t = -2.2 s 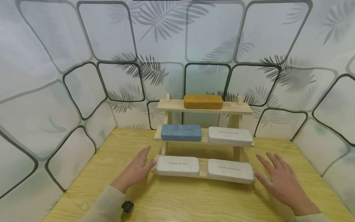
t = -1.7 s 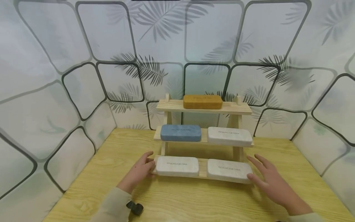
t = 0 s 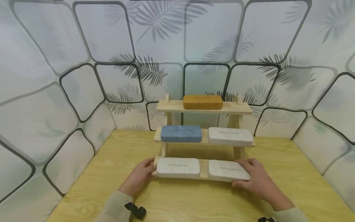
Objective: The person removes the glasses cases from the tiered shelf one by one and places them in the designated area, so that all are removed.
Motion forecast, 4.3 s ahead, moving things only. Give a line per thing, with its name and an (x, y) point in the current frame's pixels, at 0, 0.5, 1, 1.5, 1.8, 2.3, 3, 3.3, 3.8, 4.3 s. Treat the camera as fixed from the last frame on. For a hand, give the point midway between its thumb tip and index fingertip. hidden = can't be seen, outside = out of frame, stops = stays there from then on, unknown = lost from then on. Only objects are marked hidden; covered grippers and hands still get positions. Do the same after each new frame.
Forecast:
white glasses case: (231, 170) (233, 172) (236, 174) (238, 174) (240, 172) (242, 171) (251, 168) (257, 166) (266, 163) (271, 157)
right hand: (233, 171) (234, 172) (238, 172) (240, 172) (242, 171) (245, 169) (254, 166) (259, 165) (269, 162) (275, 156)

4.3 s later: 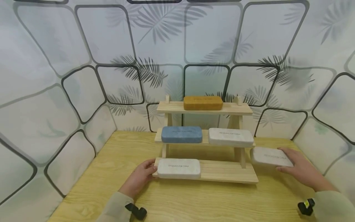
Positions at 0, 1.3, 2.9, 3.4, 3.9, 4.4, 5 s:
white glasses case: (272, 157) (265, 148) stops
right hand: (275, 156) (268, 148) (266, 144) (271, 137) (271, 135) (260, 143) (221, 160)

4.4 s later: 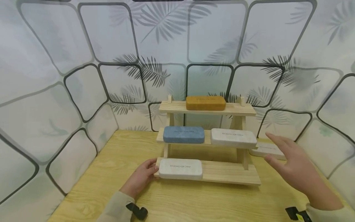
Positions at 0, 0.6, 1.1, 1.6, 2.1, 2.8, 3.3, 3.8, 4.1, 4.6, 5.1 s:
white glasses case: (180, 168) (180, 168) (180, 168) (180, 168) (180, 168) (180, 168) (180, 169) (181, 169) (183, 172) (186, 173) (193, 173)
right hand: (263, 144) (224, 161) (204, 166) (194, 167) (187, 169) (181, 170) (180, 168) (181, 169) (183, 171) (187, 172) (195, 172)

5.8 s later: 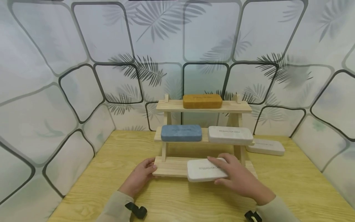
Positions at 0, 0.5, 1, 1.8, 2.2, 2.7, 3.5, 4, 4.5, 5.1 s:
white glasses case: (209, 170) (225, 169) (243, 167) (266, 164) (272, 161) (271, 159) (267, 158) (268, 157) (267, 155) (265, 154)
right hand: (211, 170) (227, 169) (244, 167) (266, 164) (272, 161) (272, 158) (266, 158) (268, 158) (268, 157) (267, 155)

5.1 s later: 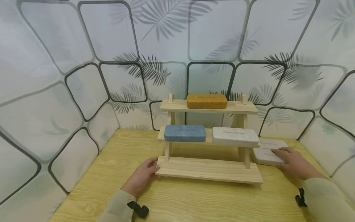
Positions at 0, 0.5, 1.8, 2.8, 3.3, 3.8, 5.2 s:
right hand: (273, 158) (273, 157) (273, 148) (263, 139) (252, 138) (243, 138) (230, 137)

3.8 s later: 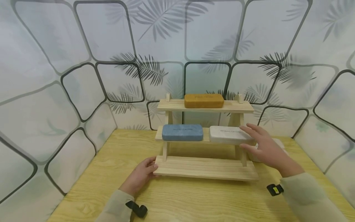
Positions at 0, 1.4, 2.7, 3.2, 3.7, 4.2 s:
white glasses case: (232, 135) (232, 135) (233, 137) (236, 142) (240, 145) (248, 149)
right hand: (239, 137) (227, 136) (229, 138) (233, 143) (237, 147) (245, 150)

